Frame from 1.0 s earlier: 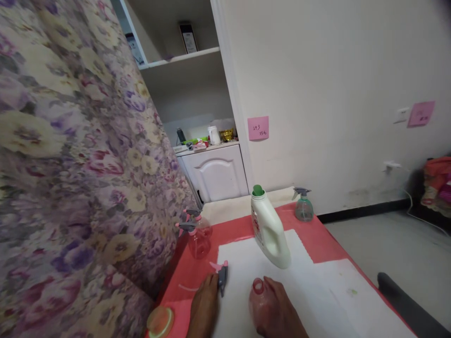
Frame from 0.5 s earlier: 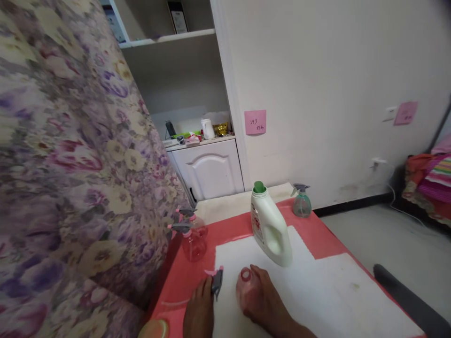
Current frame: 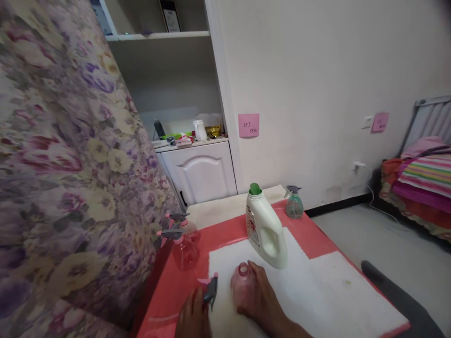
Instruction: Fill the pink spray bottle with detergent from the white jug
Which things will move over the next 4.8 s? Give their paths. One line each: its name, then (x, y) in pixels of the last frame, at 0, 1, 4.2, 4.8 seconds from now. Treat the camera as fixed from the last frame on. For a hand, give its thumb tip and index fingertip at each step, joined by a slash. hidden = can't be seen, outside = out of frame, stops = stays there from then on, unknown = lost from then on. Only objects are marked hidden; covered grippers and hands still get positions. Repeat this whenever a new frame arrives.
white detergent jug: (265, 229) (265, 229) (327, 271) (327, 268)
left hand: (200, 307)/(201, 292) (238, 299)/(228, 277) (252, 308)/(240, 272) (254, 307)/(241, 271)
right hand: (243, 311)/(249, 265) (259, 297)/(257, 268) (304, 278)/(286, 253) (305, 267)/(284, 243)

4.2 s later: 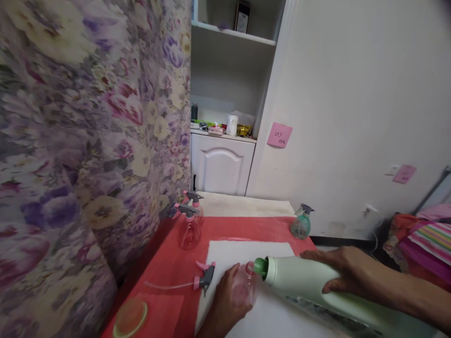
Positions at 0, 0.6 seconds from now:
right hand: (321, 289)/(303, 261) (322, 280)/(301, 251)

